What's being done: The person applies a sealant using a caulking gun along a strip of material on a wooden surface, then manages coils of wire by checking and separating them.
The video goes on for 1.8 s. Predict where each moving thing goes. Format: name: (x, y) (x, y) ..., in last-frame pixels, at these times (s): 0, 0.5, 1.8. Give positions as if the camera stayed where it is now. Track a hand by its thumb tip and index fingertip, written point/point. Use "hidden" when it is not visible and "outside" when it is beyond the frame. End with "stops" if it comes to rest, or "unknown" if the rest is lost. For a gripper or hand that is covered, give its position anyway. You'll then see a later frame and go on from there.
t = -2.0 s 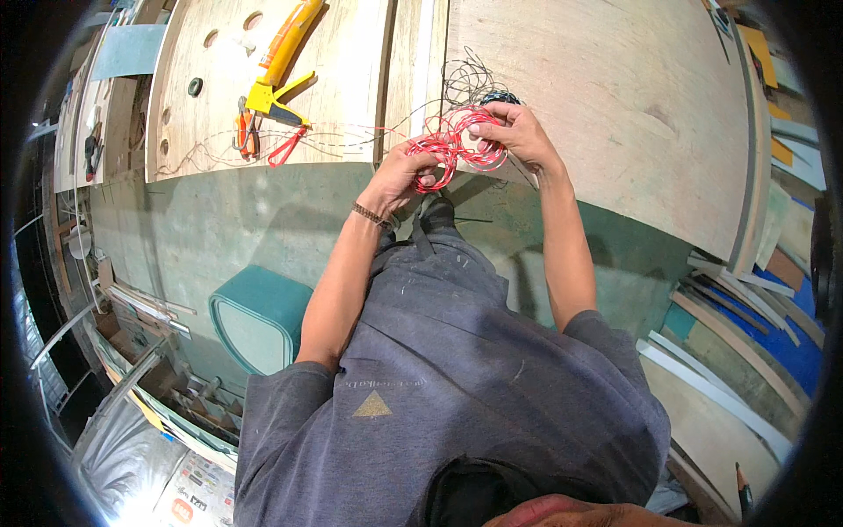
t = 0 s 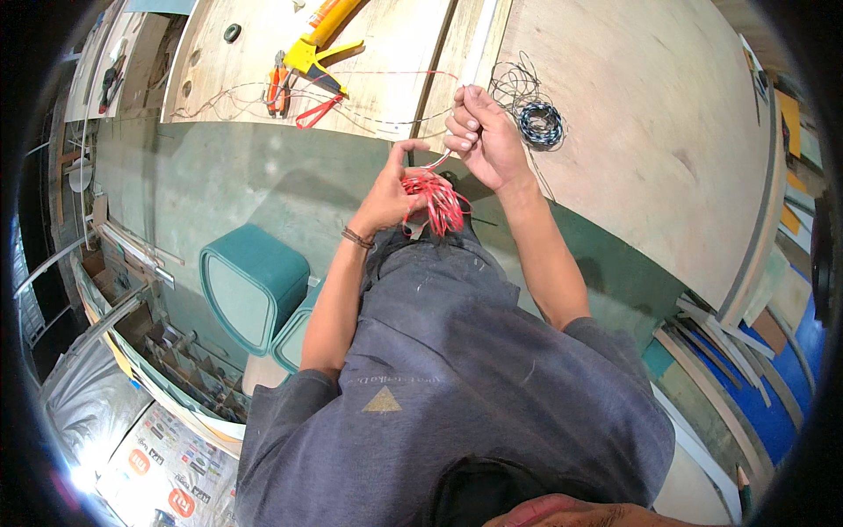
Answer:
coil of red and white wire: (436, 203) (440, 162) (357, 199)
left hand: (435, 194)/(433, 154) (431, 155)/(433, 123) (373, 173)/(364, 171)
right hand: (471, 91)/(459, 98) (477, 124)/(455, 123) (425, 91)/(410, 76)

